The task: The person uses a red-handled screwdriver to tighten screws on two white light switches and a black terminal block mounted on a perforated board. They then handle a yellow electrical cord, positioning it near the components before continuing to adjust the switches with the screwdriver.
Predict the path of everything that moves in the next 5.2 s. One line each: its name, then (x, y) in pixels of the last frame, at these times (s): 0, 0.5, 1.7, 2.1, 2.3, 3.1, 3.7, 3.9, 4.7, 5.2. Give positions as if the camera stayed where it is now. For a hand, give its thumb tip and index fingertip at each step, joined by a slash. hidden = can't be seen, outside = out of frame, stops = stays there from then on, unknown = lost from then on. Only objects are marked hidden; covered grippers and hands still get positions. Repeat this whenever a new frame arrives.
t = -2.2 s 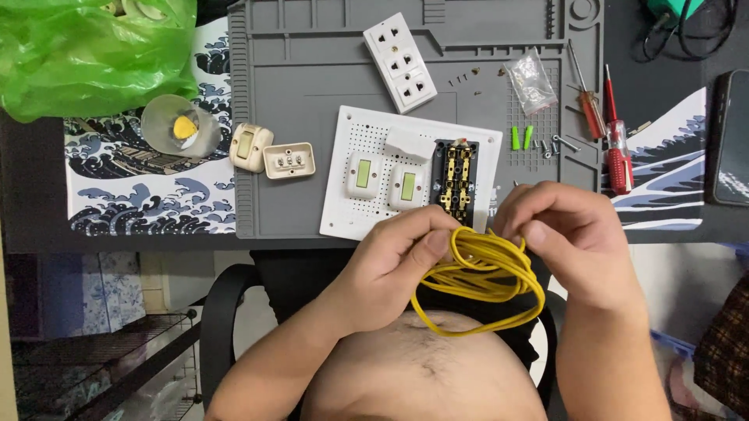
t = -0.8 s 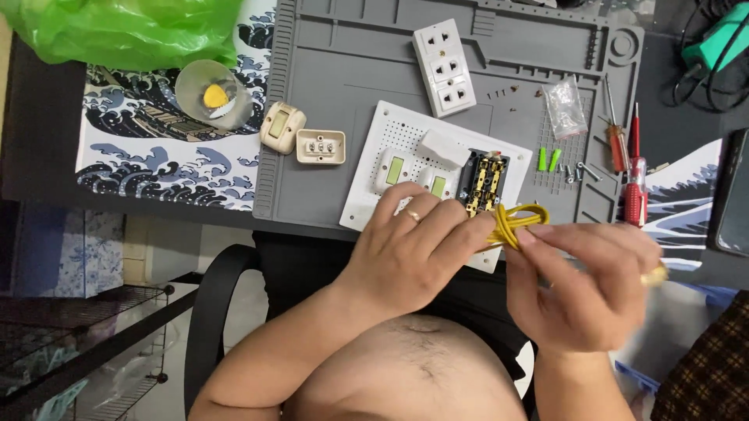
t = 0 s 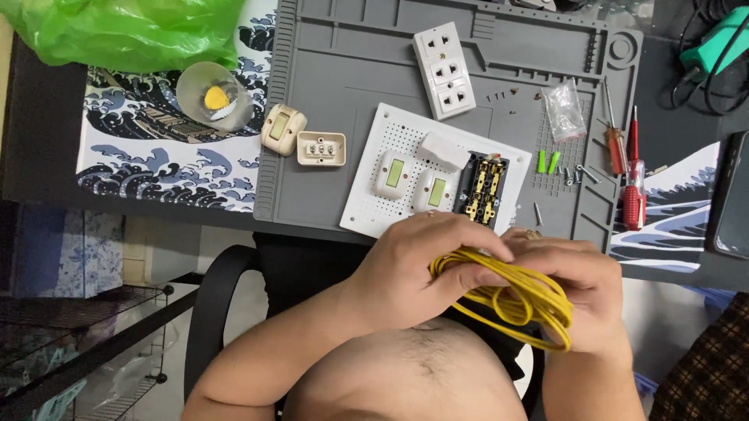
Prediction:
yellow electrical cord: (511, 292) (475, 234) (304, 68) (310, 205) (338, 203) (351, 86) (337, 80) (349, 77) (345, 72) (342, 68)
left hand: (497, 276)/(504, 255) (464, 229)/(455, 218) (267, 66)/(258, 65) (372, 371)/(353, 234) (428, 389)/(398, 249) (368, 105)/(352, 49) (432, 189)/(427, 174) (419, 205)/(418, 163) (402, 185)/(409, 171) (403, 188)/(403, 176)
right hand: (512, 302)/(499, 286) (571, 272)/(566, 252) (701, 277)/(680, 258) (464, 336)/(452, 294) (474, 347)/(438, 310) (535, 184)/(517, 172) (500, 205)/(480, 196) (442, 359)/(455, 273) unknown

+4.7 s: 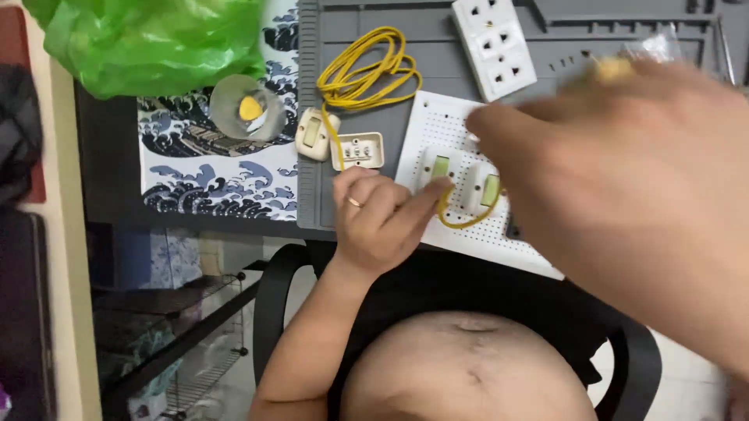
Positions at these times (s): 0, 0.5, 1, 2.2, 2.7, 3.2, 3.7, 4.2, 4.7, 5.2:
yellow electrical cord: (367, 74) (363, 70) (366, 71) (388, 87) (340, 68) (349, 84) stops
red-handled screwdriver with red shaft: outside outside outside outside outside (580, 204) (438, 179) (435, 178) hidden hidden
left hand: (439, 195)/(446, 180) (439, 201)/(439, 187) (412, 185)/(414, 178) (462, 213)/(457, 140) (431, 183)/(432, 96) (439, 219)/(408, 153) (437, 210)/(417, 147) (435, 212)/(404, 141) (441, 213)/(404, 137) (445, 211)/(414, 141)

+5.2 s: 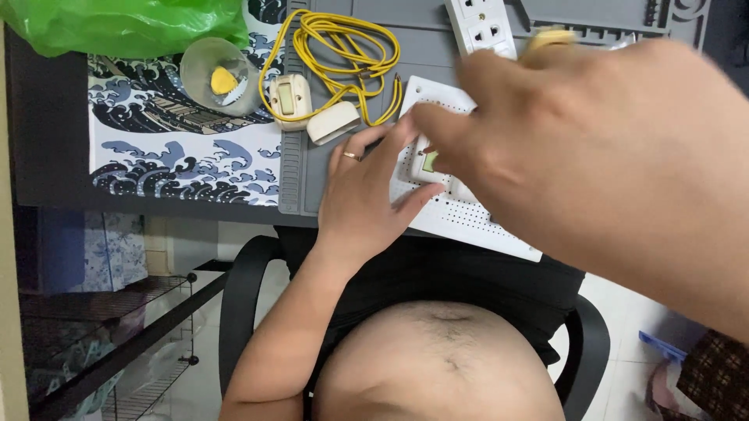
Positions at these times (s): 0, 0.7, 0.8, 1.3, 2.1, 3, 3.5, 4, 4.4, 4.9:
red-handled screwdriver with red shaft: hidden hidden (445, 145) (441, 149) hidden hidden (476, 115) (430, 153) (431, 150) (443, 147)
left hand: (443, 187)/(416, 113) (441, 188)/(423, 137) (441, 188)/(426, 135) (440, 187)/(426, 136) (438, 186)/(426, 145) (438, 185)/(425, 142) (440, 188)/(421, 149) (440, 186)/(429, 127) stops
right hand: (464, 153)/(506, 146) (496, 141)/(493, 144) (468, 144)/(515, 144) (465, 140)/(519, 153) (473, 147)/(496, 135) (464, 152)/(501, 137) (516, 129)/(488, 140) (505, 128)/(495, 140) (523, 109)/(490, 138) (455, 129)/(499, 140)

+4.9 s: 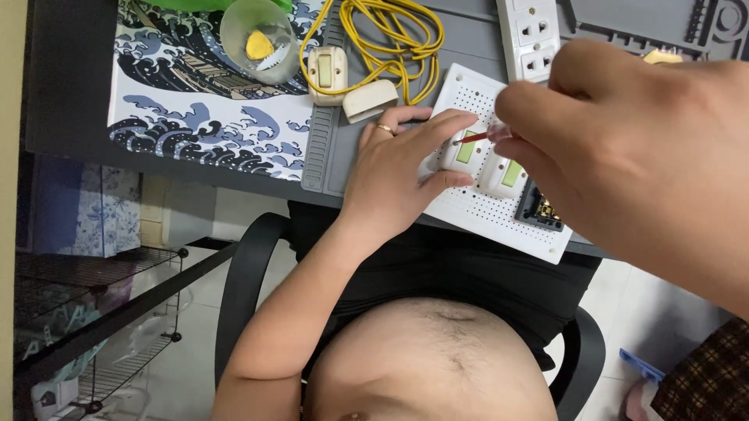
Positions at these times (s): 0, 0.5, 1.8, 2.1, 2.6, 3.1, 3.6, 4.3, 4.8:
red-handled screwdriver with red shaft: (494, 133) (534, 140) (506, 147) (507, 148) (513, 146) (517, 142) (523, 148) (530, 142) (505, 147)
right hand: (509, 116)/(555, 130) (531, 128)/(579, 141) (562, 130)/(565, 142) (539, 130)/(563, 145) (583, 134)/(568, 148) (534, 124)/(564, 119) (589, 131)/(574, 145) (528, 139)/(593, 136) (547, 131)/(571, 137)

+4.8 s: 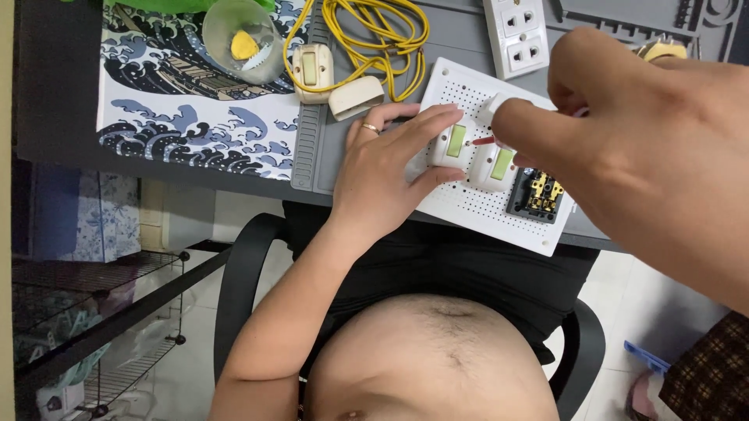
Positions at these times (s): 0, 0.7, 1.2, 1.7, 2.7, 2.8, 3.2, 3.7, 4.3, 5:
red-handled screwdriver with red shaft: (489, 140) (514, 129) (516, 129) (486, 140) (491, 140) (496, 138) (479, 131) (460, 135) (478, 124) (493, 92)
right hand: (530, 123)/(553, 128) (498, 126)/(577, 123) (498, 126)/(579, 119) (515, 122)/(535, 118) (503, 119)/(562, 144) (503, 110)/(547, 138) (491, 113)/(526, 123) (589, 108)/(531, 125) (482, 112)/(545, 112) (564, 115)/(483, 122)

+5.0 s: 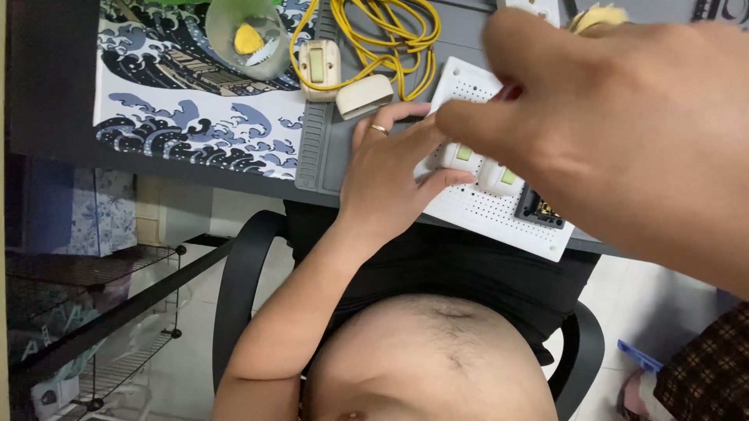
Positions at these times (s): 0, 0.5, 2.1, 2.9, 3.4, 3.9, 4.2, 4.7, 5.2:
red-handled screwdriver with red shaft: (506, 96) (489, 122) hidden hidden (517, 147) (550, 138) (509, 143) (581, 128) (562, 197)
left hand: (473, 176)/(467, 124) (474, 179)/(468, 119) (477, 180)/(468, 119) (477, 180)/(475, 121) (476, 179)/(473, 119) (475, 177)/(472, 119) (476, 177)/(471, 120) (477, 178)/(469, 99) (461, 176)/(490, 119)
right hand: (579, 121)/(495, 127) (486, 125)/(566, 107) unknown

